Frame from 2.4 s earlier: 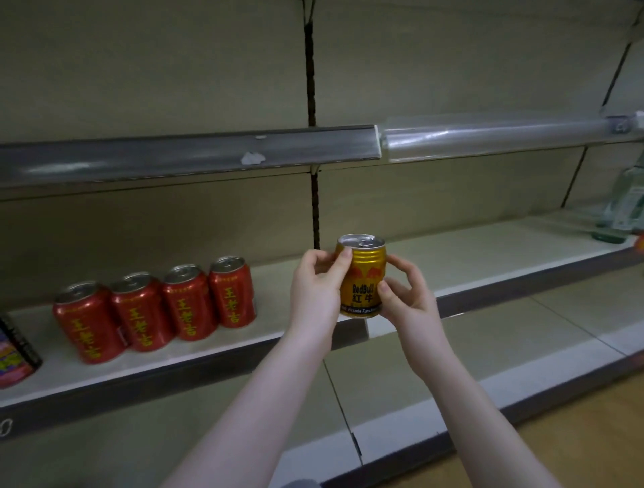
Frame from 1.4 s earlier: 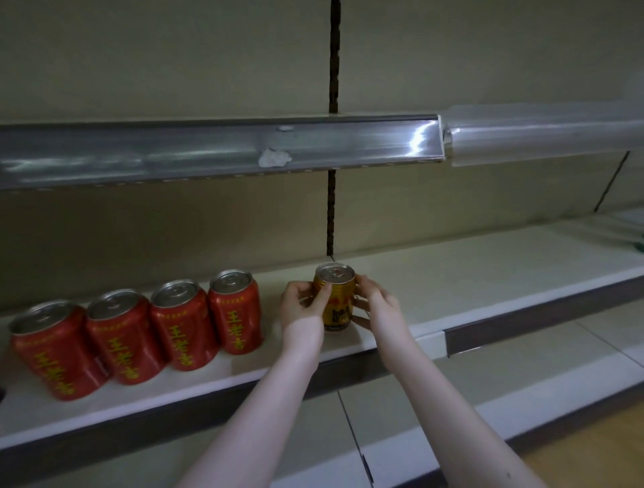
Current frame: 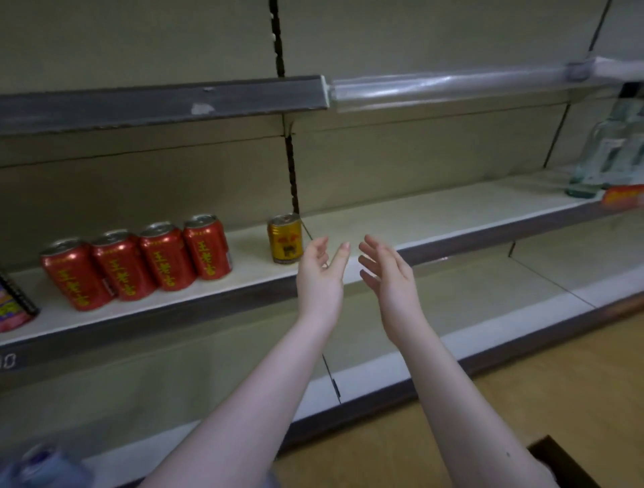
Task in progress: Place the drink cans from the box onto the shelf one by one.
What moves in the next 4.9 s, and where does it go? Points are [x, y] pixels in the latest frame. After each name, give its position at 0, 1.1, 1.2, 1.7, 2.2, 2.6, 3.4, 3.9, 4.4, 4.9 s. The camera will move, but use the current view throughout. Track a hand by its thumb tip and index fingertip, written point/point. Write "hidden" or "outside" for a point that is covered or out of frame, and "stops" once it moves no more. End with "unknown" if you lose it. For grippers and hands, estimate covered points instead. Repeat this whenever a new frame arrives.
gold Red Bull can: hidden outside outside outside outside outside outside [447, 295] [345, 243] [329, 230]
left hand: [347, 242]/[329, 232] outside outside outside outside outside outside/[639, 400] [483, 286]/[447, 263] [338, 243]/[327, 215] [320, 245]/[316, 225]
right hand: [378, 245]/[365, 235] outside outside outside outside outside outside [473, 308]/[472, 269] [346, 247]/[351, 219] [331, 229]/[341, 213]

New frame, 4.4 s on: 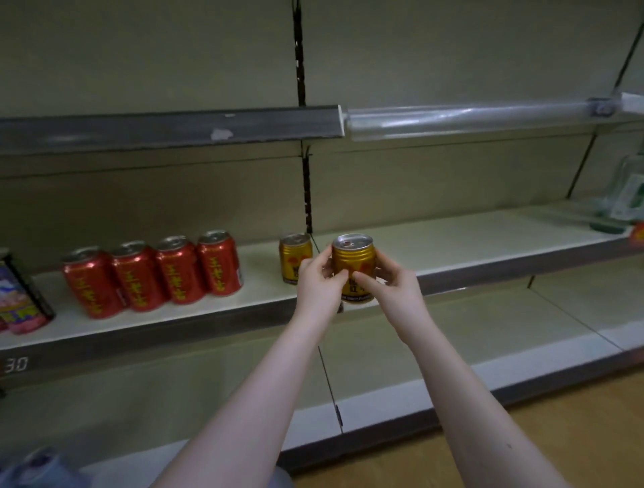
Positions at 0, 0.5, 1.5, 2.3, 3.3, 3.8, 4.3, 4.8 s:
gold Red Bull can: [354, 268] [340, 252] [326, 257] stops
left hand: [346, 269]/[337, 240] [329, 268]/[326, 247] [340, 265]/[341, 251] [564, 367]/[573, 368] outside outside outside outside
right hand: [354, 273]/[361, 244] [341, 251]/[352, 236] [368, 257]/[373, 230] [612, 401]/[607, 381] outside outside outside outside

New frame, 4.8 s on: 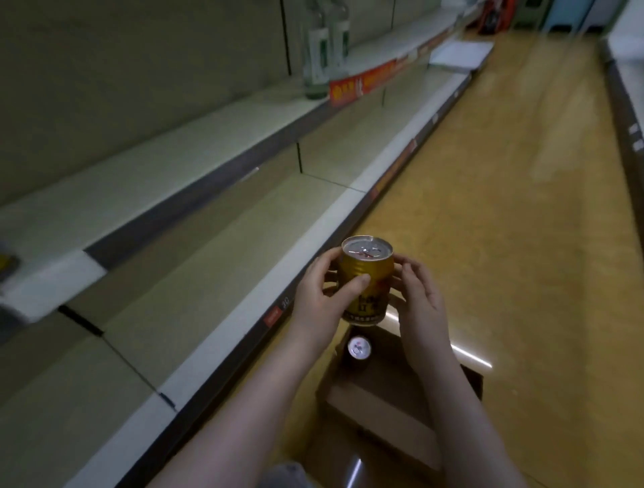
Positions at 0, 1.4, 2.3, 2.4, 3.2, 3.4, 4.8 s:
gold Red Bull can: [365, 281] [27, 208] [24, 218] stops
left hand: [370, 275]/[358, 249] outside outside outside [193, 238]/[205, 233] [288, 275]/[301, 273] [334, 326]/[340, 316]
right hand: [401, 264]/[386, 258] [1, 235]/[36, 180] [6, 235]/[37, 170] [4, 228]/[31, 168] [236, 251]/[244, 220] [332, 297]/[340, 275] [368, 354]/[372, 352]

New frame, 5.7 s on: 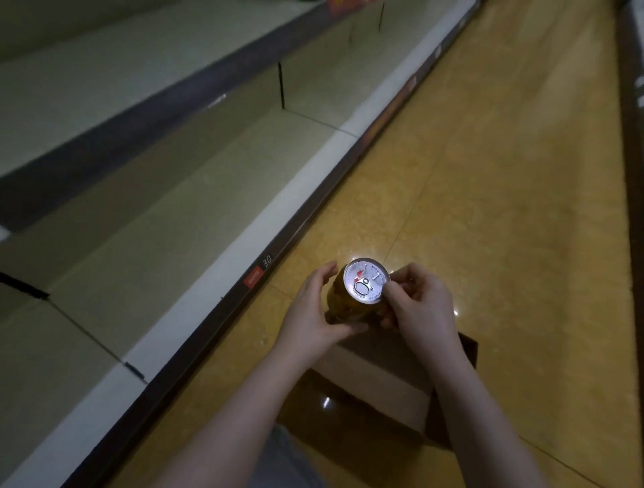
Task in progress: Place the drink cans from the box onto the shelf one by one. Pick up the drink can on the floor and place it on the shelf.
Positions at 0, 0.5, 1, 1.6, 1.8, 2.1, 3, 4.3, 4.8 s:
gold Red Bull can: [358, 289] [133, 209] outside outside outside outside outside outside hidden
left hand: [368, 326]/[338, 260] [243, 231]/[182, 175] outside outside outside outside outside unknown
right hand: [386, 283]/[385, 287] [216, 196]/[220, 145] outside outside outside outside outside unknown

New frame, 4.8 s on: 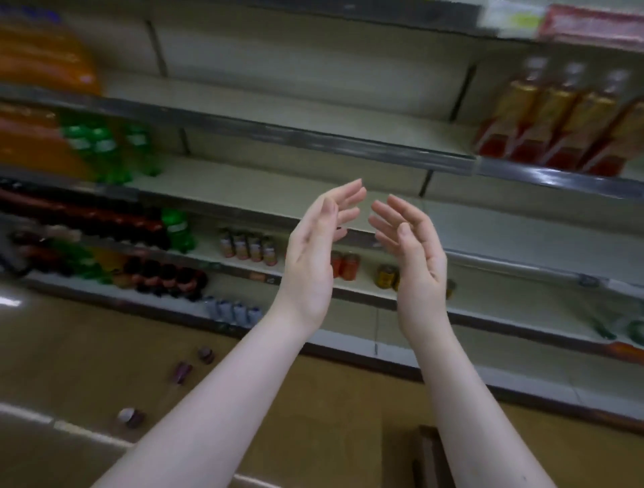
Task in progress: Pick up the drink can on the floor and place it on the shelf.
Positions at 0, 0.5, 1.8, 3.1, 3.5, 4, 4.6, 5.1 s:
red can with blue-capped cartoon face: [131, 417] hidden hidden [131, 427] [156, 411] [151, 369] [106, 271] [115, 198]
red can with cartoon chef face: [182, 372] [182, 372] [182, 372] [222, 387] [205, 381] [177, 342] [137, 237] [149, 199]
left hand: [328, 205]/[361, 186] outside [78, 317]/[93, 317] [125, 418]/[122, 412] [156, 402]/[150, 389] [154, 354]/[144, 351] [99, 245]/[92, 250] [89, 160]/[102, 159]
right hand: [398, 223]/[384, 200] outside [145, 295]/[135, 296] [213, 396]/[224, 375] [196, 386]/[207, 371] [172, 342]/[183, 329] [131, 217]/[137, 228] [156, 176]/[164, 180]

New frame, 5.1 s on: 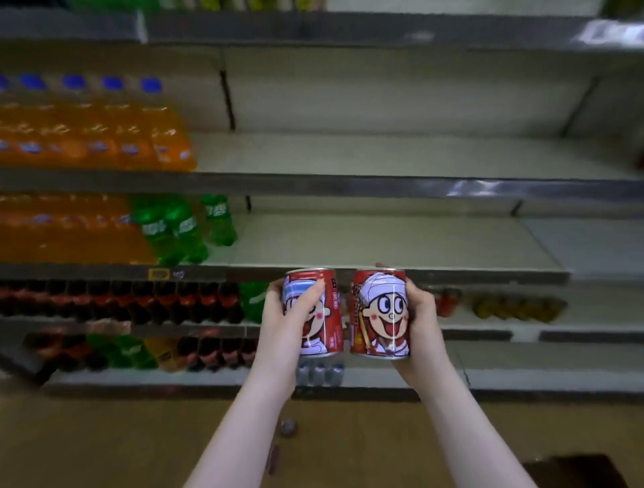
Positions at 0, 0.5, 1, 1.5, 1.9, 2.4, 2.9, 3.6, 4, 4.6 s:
red can with blue-capped cartoon face: [312, 312] outside outside outside outside outside outside outside outside [641, 338]
red can with cartoon chef face: [380, 313] outside hidden outside outside outside outside outside outside outside
left hand: [322, 283]/[303, 269] outside outside outside outside outside outside outside outside outside/[628, 320]
right hand: [398, 284]/[370, 277] outside unknown

